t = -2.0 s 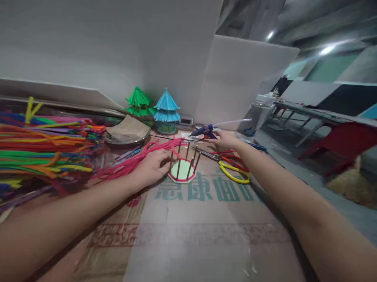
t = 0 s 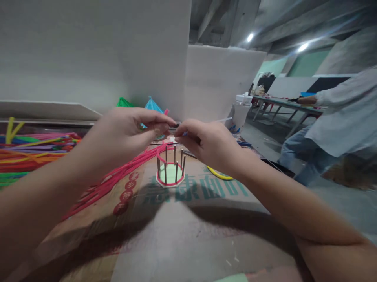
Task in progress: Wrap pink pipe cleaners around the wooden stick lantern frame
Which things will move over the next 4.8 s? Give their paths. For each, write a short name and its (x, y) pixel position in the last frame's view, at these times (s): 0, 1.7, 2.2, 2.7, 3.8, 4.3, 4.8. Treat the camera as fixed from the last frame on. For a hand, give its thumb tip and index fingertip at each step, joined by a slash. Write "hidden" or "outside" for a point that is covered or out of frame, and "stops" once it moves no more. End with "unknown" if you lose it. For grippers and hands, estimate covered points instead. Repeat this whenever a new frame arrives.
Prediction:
bent pink pipe cleaner: (158, 154) (170, 144) (172, 146) (172, 148) (169, 158) stops
right hand: (180, 136)/(178, 137) (181, 143)/(178, 146) (183, 142)/(179, 147) (175, 147)/(177, 149) (177, 154)/(175, 160) (174, 156)/(175, 161) (171, 157)/(173, 162)

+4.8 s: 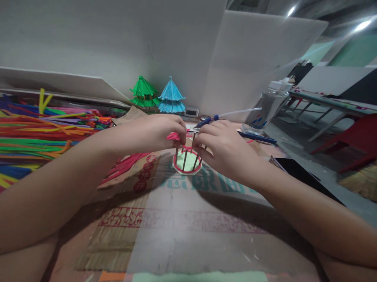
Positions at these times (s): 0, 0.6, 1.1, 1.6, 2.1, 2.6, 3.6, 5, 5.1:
left hand: (182, 142)/(183, 146) (183, 143)/(181, 145) (193, 133)/(186, 136) (200, 146)/(196, 142) (197, 147)/(193, 147) stops
right hand: (194, 144)/(194, 149) (196, 140)/(196, 148) (209, 162)/(205, 162) (194, 165)/(188, 163) (191, 166)/(191, 173) (191, 166)/(192, 175) (191, 167)/(190, 174) (196, 166)/(194, 176) (195, 166)/(193, 174)

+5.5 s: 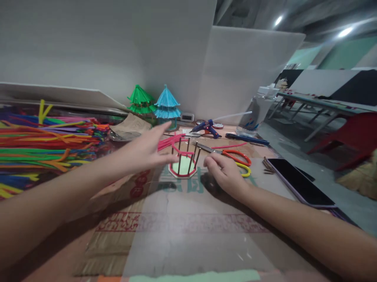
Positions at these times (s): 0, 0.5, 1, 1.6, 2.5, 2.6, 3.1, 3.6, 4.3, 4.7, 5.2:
bent pink pipe cleaner: (178, 151) (174, 150) (176, 170) (178, 169) (180, 165) (180, 165) (180, 146) (180, 146) (189, 148) (189, 143) (190, 146)
left hand: (181, 159)/(174, 123) (183, 174)/(180, 150) (186, 179)/(189, 148) (184, 174)/(187, 147) (184, 175)/(189, 146) (185, 175)/(188, 146) (184, 170)/(182, 146) (182, 168)/(181, 150) (180, 166)/(178, 169) stops
right hand: (204, 159)/(205, 169) (196, 167)/(190, 159) (202, 161)/(196, 159) (202, 160)/(196, 158) (202, 159)/(196, 158) (202, 159)/(196, 158) (200, 159)/(200, 157) (202, 158)/(203, 156) (206, 154)/(205, 153) (206, 155)/(204, 153) (204, 157)/(202, 155)

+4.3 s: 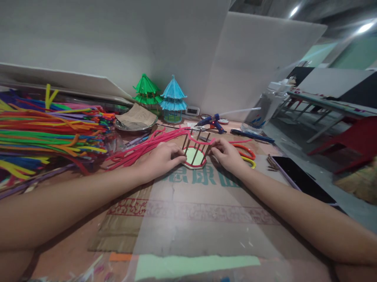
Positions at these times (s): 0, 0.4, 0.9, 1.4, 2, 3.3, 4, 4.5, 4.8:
bent pink pipe cleaner: (196, 141) (196, 136) (196, 139) (198, 139) (199, 140) (202, 140) (203, 143) (200, 139) (194, 140)
left hand: (186, 158)/(184, 160) (187, 156)/(185, 159) (187, 156)/(184, 161) (181, 148)/(177, 155) (184, 151)/(182, 154) (185, 154)/(189, 155) (187, 157)/(188, 161) (179, 157)/(179, 156) (187, 160)/(185, 158)
right hand: (211, 148)/(211, 147) (211, 149)/(210, 147) (210, 150)/(207, 149) (209, 151)/(208, 150) (208, 152)/(207, 152) (206, 161)/(195, 150) (205, 164)/(196, 154) (207, 149)/(207, 140) (206, 152)/(199, 148)

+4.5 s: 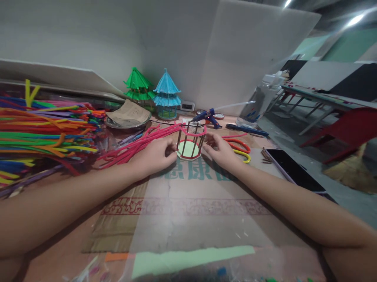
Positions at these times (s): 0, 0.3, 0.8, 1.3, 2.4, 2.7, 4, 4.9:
bent pink pipe cleaner: (195, 135) (189, 136) (186, 133) (183, 129) (179, 130) (183, 126) (186, 126) (186, 125)
left hand: (175, 154)/(174, 152) (182, 156)/(180, 155) (175, 148)/(174, 145) (179, 152)/(178, 147) stops
right hand: (203, 145)/(202, 135) (202, 147)/(195, 144) (198, 152)/(199, 155) (207, 142)/(207, 140) (200, 151)/(196, 152) (208, 142)/(209, 143) (203, 143)/(201, 145) (206, 142)/(205, 138)

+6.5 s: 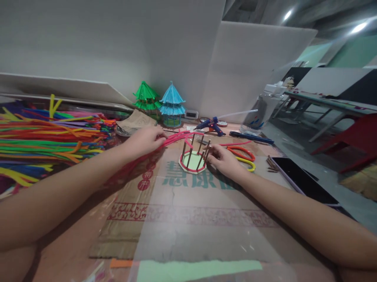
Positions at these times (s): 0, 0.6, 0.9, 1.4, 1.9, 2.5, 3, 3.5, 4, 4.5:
short pink pipe cleaner: (235, 144) (235, 144) (235, 144) (223, 145) (224, 146) (223, 137) (221, 118) (205, 138) (199, 145) (198, 146)
left hand: (166, 139)/(168, 140) (159, 138)/(157, 138) (160, 144)/(156, 146) (165, 145)/(161, 145) (166, 146)/(162, 145) (167, 147)/(163, 147) (204, 113)/(195, 117) (191, 149)/(193, 144) (193, 153)/(192, 150) (192, 147)/(192, 150)
right hand: (205, 155)/(203, 150) (205, 156)/(202, 151) (217, 144)/(214, 140) (229, 143)/(224, 143) (227, 144)/(225, 147) (230, 147)/(230, 151) (221, 122)/(224, 123) (213, 141)/(214, 142) (211, 148)/(207, 150) (210, 147)/(201, 149)

